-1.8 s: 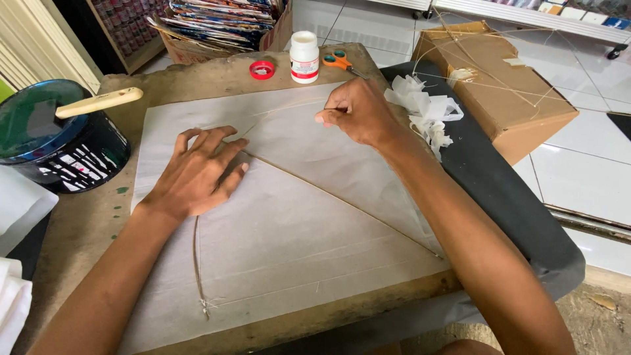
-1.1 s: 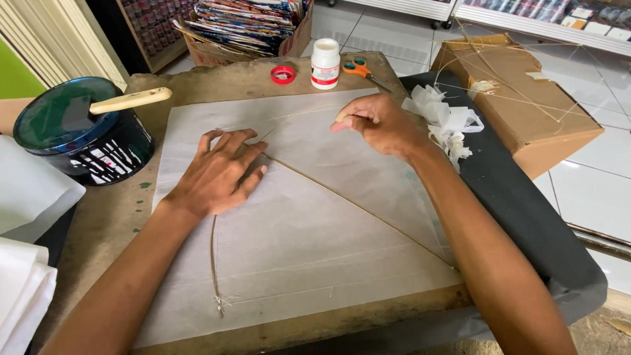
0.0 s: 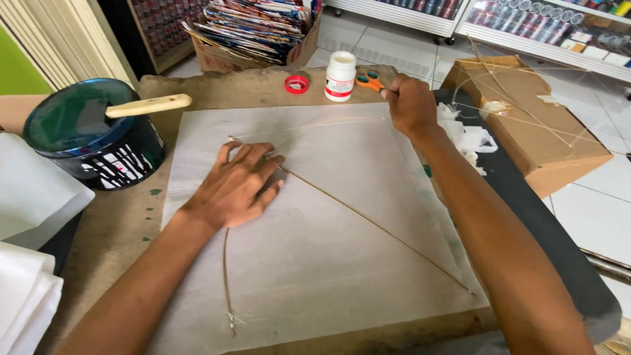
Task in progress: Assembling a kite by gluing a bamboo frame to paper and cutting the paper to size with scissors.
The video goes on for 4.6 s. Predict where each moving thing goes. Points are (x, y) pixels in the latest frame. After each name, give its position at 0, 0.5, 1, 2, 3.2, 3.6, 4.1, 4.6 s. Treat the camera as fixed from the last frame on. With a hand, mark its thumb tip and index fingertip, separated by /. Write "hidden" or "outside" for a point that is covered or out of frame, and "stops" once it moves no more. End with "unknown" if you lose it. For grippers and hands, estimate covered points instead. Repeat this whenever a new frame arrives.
orange-handled scissors: (373, 83) (362, 81) (379, 81) (373, 154) (382, 183) (405, 195) (422, 189) (381, 150)
bamboo kite frame: (340, 201) (340, 201) (340, 201) (340, 201) (324, 207) (341, 214) (344, 220) (307, 219)
white kite paper sheet: (315, 222) (315, 222) (315, 222) (315, 222) (303, 220) (316, 229) (324, 250) (291, 253)
left hand: (279, 184)/(280, 164) (280, 185)/(283, 166) (340, 116)/(339, 111) (369, 173)/(372, 139) (269, 170)/(273, 169) (277, 177)/(276, 179) (271, 211)/(265, 215) (237, 248)/(233, 261)
right hand: (386, 92)/(388, 94) (370, 81)/(371, 78) (387, 88)/(388, 78) (399, 168)/(393, 135) (383, 214)/(372, 190) (406, 224)/(395, 202) (423, 218)/(414, 195) (383, 175)/(377, 152)

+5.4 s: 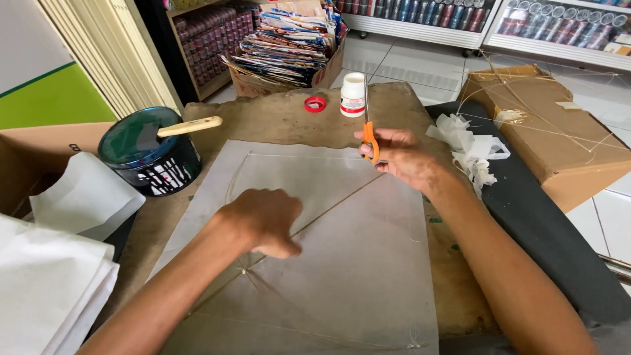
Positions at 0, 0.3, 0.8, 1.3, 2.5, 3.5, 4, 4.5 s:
orange-handled scissors: (369, 128) (375, 126) (378, 126) (381, 123) (374, 121) (389, 116) (398, 114) (398, 115)
bamboo kite frame: (306, 227) (314, 221) (311, 228) (314, 226) (308, 224) (317, 220) (322, 214) (321, 216)
left hand: (283, 250)/(283, 232) (318, 224)/(315, 220) (310, 221)/(314, 219) (333, 178)/(326, 179) (356, 127)/(361, 122) (369, 111)/(367, 117) (383, 113)/(384, 124) (382, 111)/(387, 119)
right hand: (356, 151)/(355, 139) (361, 148)/(360, 137) (365, 147)/(366, 137) (370, 139)/(369, 133) (366, 133)/(365, 136) (378, 129)/(375, 128) (387, 128)/(382, 118) (387, 128)/(383, 120)

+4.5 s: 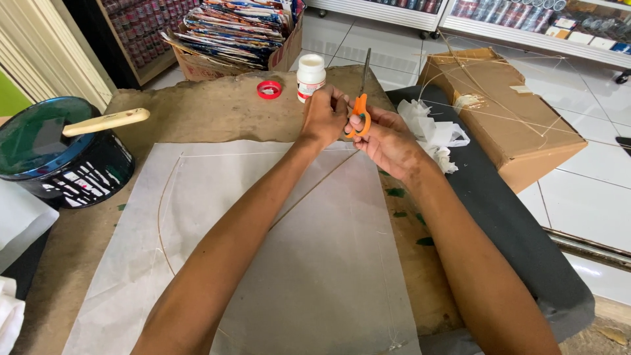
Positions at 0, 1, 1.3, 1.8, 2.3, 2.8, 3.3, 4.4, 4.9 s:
orange-handled scissors: (361, 102) (378, 107) (389, 101) (399, 108) (394, 107) (382, 115) (370, 117) (386, 102) (386, 104)
white kite paper sheet: (262, 245) (262, 225) stops
left hand: (344, 97)/(349, 105) (388, 101)/(389, 102) (398, 108)/(406, 105) (396, 111)/(406, 106) (389, 100)/(392, 93) (316, 126)/(323, 119) (319, 141)/(324, 135) (391, 120)/(384, 122) (395, 134)/(396, 114)
right hand: (349, 117)/(345, 108) (369, 108)/(368, 108) (378, 103)/(387, 104) (392, 113)/(405, 112) (390, 113)/(404, 112) (379, 120)/(395, 118) (365, 123)/(386, 119) (381, 119)/(402, 106) (378, 120)/(401, 108)

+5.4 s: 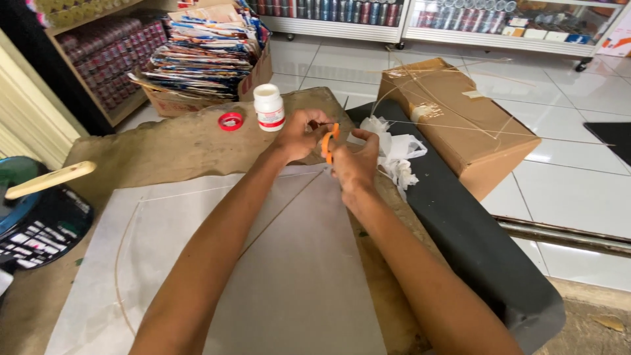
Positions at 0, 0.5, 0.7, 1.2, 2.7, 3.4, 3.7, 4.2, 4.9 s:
orange-handled scissors: (332, 136) (323, 138) (315, 140) (308, 150) (304, 151) (302, 152) (305, 149) stops
bamboo kite frame: (251, 245) (239, 263) (244, 267) (241, 272) (231, 283) (231, 287) (235, 281) (248, 263) (246, 262)
white kite paper sheet: (225, 264) (221, 283) (222, 285) (222, 288) (206, 318) (213, 308) (217, 300) (219, 288) (219, 282)
left hand: (331, 130)/(332, 128) (296, 148)/(287, 162) (296, 159)/(289, 168) (293, 155)/(288, 165) (258, 152)/(267, 156) (281, 179)/(279, 175) (281, 182)/(280, 172) (287, 183)/(290, 175) (287, 182)/(292, 173)
right hand: (328, 144)/(351, 133) (318, 153)/(329, 139) (311, 155)/(319, 143) (293, 160)/(313, 149) (290, 162)/(320, 143) (288, 162)/(319, 143) (292, 159)/(324, 139) (317, 177)/(313, 156) (320, 170)/(315, 148)

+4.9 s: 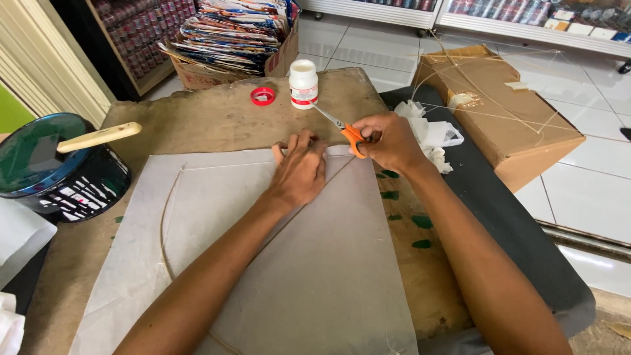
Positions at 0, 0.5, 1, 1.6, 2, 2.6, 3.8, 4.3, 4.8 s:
orange-handled scissors: (345, 129) (348, 135) (352, 125) (348, 132) (347, 132) (345, 137) (330, 137) (334, 133) (339, 134)
right hand: (355, 149)/(351, 127) (357, 148)/(348, 129) (358, 142)/(352, 121) (358, 150)/(348, 129) (356, 151)/(346, 129) (358, 152)/(346, 131) (344, 151)/(332, 128) (345, 148)/(336, 124) (351, 151)/(343, 123)

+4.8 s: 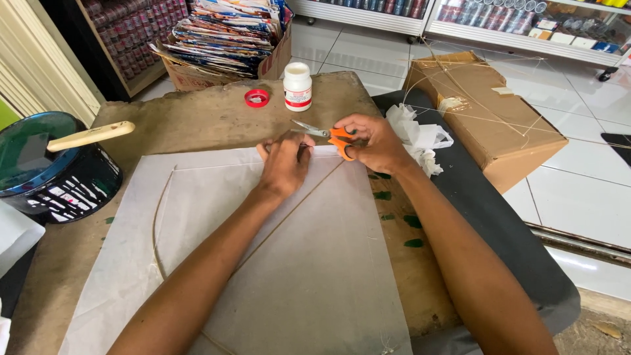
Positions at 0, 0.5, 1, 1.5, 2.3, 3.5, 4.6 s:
orange-handled scissors: (332, 135) (345, 127) (351, 133) (374, 142) (386, 142) (384, 139) (392, 139)
left hand: (308, 152)/(312, 150) (307, 152)/(315, 146) (319, 154)/(326, 144) (340, 149)/(338, 144) (341, 149)/(338, 149) (339, 141)/(341, 143) (338, 142)/(339, 144)
right hand: (343, 152)/(336, 125) (355, 144)/(348, 116) (354, 154)/(350, 134) (379, 155)/(375, 158) (397, 163)/(388, 140) (396, 158)/(383, 135) (406, 153)/(391, 137)

